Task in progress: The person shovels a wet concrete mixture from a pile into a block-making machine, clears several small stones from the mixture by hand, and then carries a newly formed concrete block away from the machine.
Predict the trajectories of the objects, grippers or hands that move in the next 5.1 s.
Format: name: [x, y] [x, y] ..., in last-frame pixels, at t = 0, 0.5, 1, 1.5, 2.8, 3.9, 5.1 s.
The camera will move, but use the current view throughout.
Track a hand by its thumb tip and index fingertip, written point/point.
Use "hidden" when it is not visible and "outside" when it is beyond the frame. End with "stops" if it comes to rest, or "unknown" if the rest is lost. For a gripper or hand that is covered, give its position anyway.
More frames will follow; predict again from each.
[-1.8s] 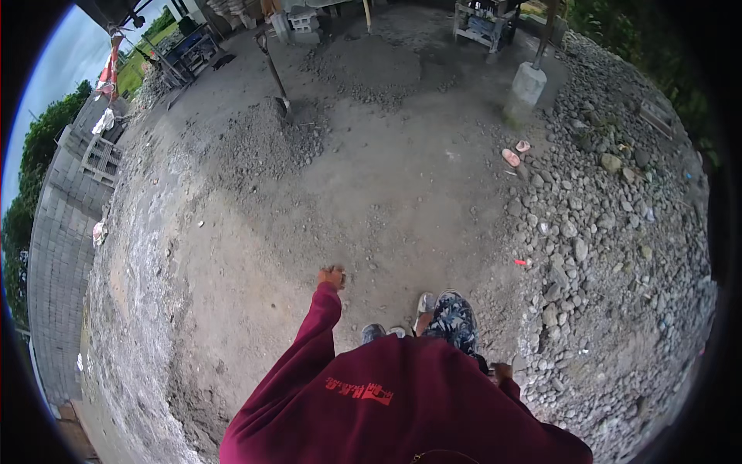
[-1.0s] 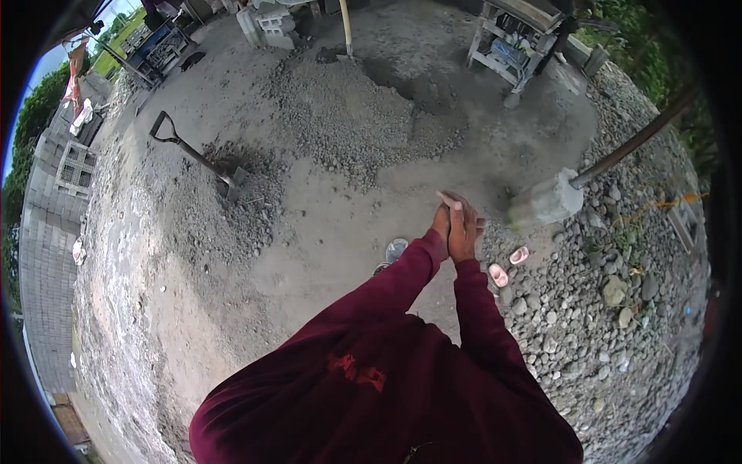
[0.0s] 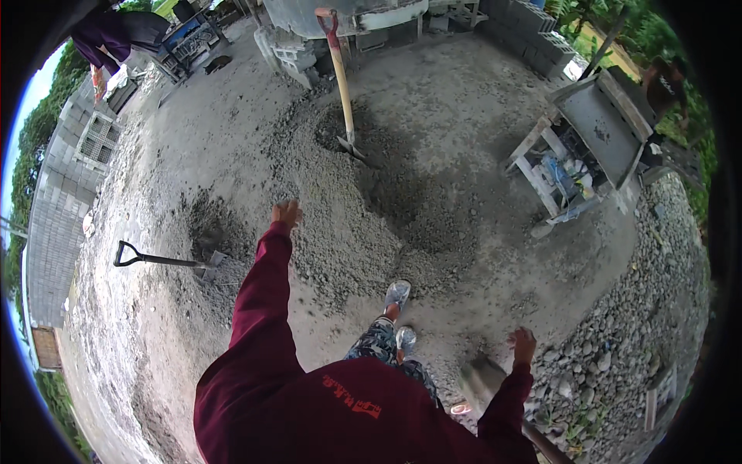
wooden shovel with red D-handle: [342, 84] [326, 94] [364, 131] [370, 177] [535, 329] [542, 364] [500, 304]
left hand: [296, 199]/[299, 206] [330, 14]/[323, 22] [414, 64]/[408, 61] [411, 176]/[418, 177] [548, 286]/[546, 288] [552, 337]/[550, 339] [531, 258]/[530, 262]
right hand: [517, 332]/[516, 330] [479, 392]/[479, 393] [505, 301]/[506, 303] [451, 172]/[459, 162] [611, 346]/[611, 350] [612, 401]/[608, 405] [592, 364]/[589, 365]

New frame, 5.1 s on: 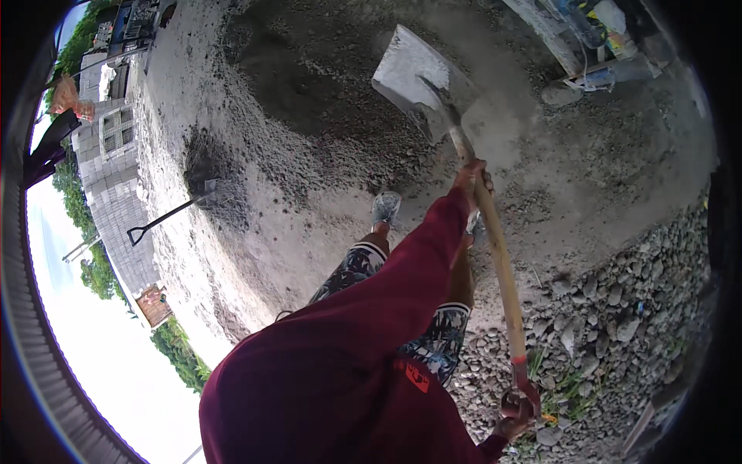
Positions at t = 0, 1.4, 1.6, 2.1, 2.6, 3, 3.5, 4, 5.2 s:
wooden shovel with red D-handle: [485, 206] [304, 187] [371, 218] [504, 264] [364, 204] [269, 184] [381, 320] [379, 276] [369, 327]
left hand: [486, 165]/[484, 172] [279, 143]/[275, 146] [350, 173]/[348, 179] [502, 226]/[498, 230] [366, 153]/[362, 156] [264, 123]/[265, 129] [401, 298]/[399, 298] [397, 235]/[395, 235] [387, 304]/[385, 305]
right hand: [524, 399]/[526, 393] [432, 296]/[423, 296] [476, 351]/[473, 348] [556, 407]/[555, 400] [411, 345]/[407, 348] [315, 308]/[319, 311] [345, 418]/[344, 415] [370, 385]/[364, 388] [339, 428]/[338, 426]

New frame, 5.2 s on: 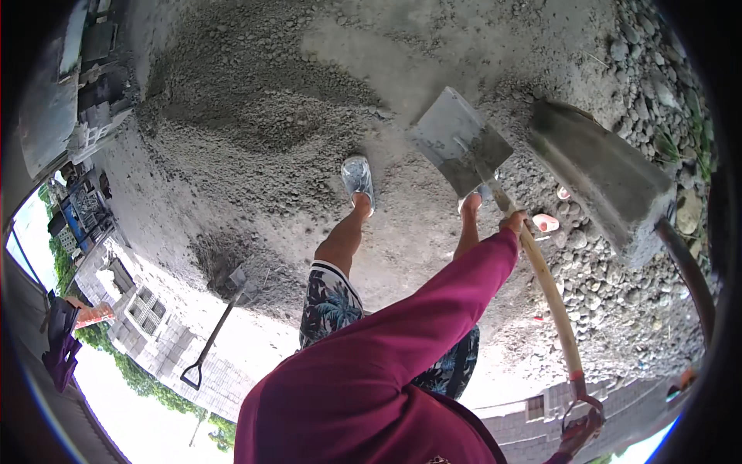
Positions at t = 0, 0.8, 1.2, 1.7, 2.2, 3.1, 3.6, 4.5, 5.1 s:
wooden shovel with red D-handle: [531, 249] [281, 204] [318, 243] [448, 258] [341, 268] [409, 319] [325, 273] [238, 297] [310, 287]
left hand: [522, 207]/[521, 211] [262, 138]/[262, 147] [271, 163]/[283, 164] [429, 211]/[427, 217] [330, 222]/[329, 228] [409, 281]/[407, 282] [320, 227]/[318, 231] [207, 255]/[206, 253] [311, 253]/[309, 258]
right hand: [596, 407]/[592, 406] [426, 374]/[437, 372] [462, 372]/[467, 367] [537, 385]/[536, 388] [448, 388]/[447, 384] [452, 424]/[452, 418] [386, 363]/[386, 366] [358, 360]/[355, 362] [367, 388]/[369, 392]

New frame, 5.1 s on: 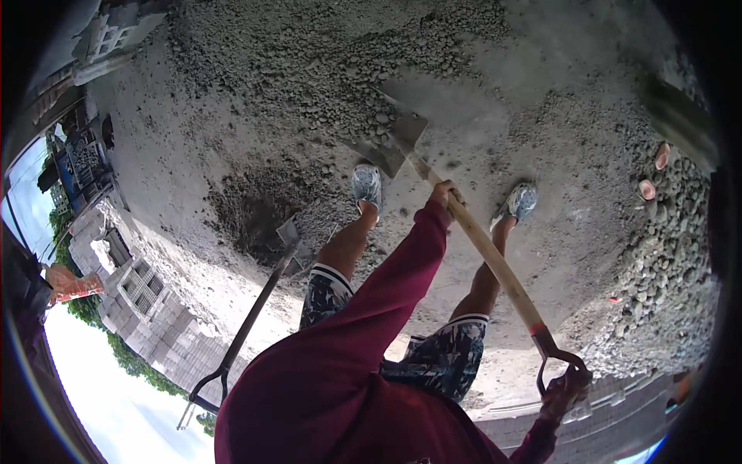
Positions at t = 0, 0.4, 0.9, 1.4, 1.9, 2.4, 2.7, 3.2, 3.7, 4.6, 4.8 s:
wooden shovel with red D-handle: [473, 230] [365, 214] [317, 170] [492, 223] hidden hidden hidden hidden hidden hidden hidden
left hand: [457, 183]/[454, 192] [352, 163]/[353, 166] [259, 82]/[237, 100] [356, 108]/[343, 118] outside unknown
right hand: [574, 372]/[571, 377] [472, 342]/[472, 345] [549, 326]/[528, 318] [673, 324]/[671, 313] unknown

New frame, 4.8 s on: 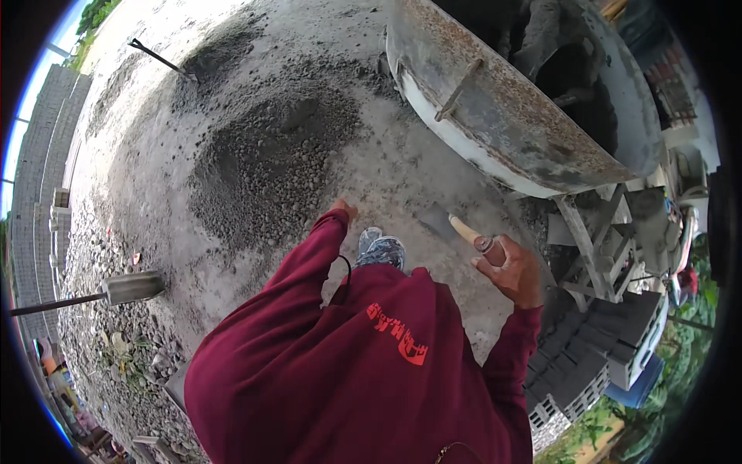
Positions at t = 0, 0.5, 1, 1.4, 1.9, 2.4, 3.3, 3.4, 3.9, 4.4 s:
wooden shovel with red D-handle: [464, 231] [367, 182] [351, 164] [345, 158] [290, 207] [319, 214] [349, 228] [342, 231] [323, 192] [309, 177]
left hand: [356, 208]/[349, 214] [379, 197]/[378, 203] [361, 161]/[382, 178] [349, 158]/[355, 164] [292, 208]/[297, 209] [323, 213]/[333, 215] [365, 217]/[366, 232] [362, 218]/[364, 232] [317, 189]/[319, 192] [315, 172]/[316, 174]
right hand: [481, 262]/[498, 247] [382, 171]/[407, 162] [358, 152]/[375, 141] [352, 168]/[351, 148] [322, 142]/[324, 138] [367, 154]/[370, 157] [435, 154]/[435, 164] [436, 151]/[438, 162] [483, 153]/[479, 173] [400, 184]/[398, 196]

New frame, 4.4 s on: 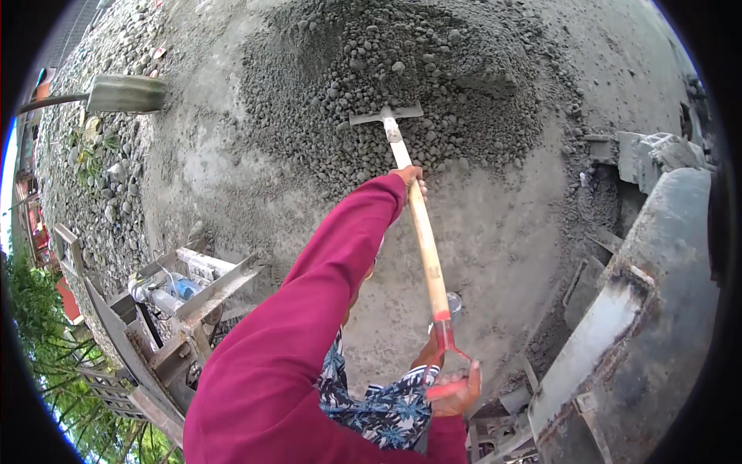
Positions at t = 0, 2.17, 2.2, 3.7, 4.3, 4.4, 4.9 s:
wooden shovel with red D-handle: [416, 203] outside outside [407, 357] [443, 358] [449, 364] [479, 342]
left hand: [428, 187]/[426, 190] [153, 463]/[154, 459] outside/[157, 460] [393, 292]/[398, 300] [439, 306]/[436, 310] [445, 318]/[442, 323] [479, 298]/[464, 298]

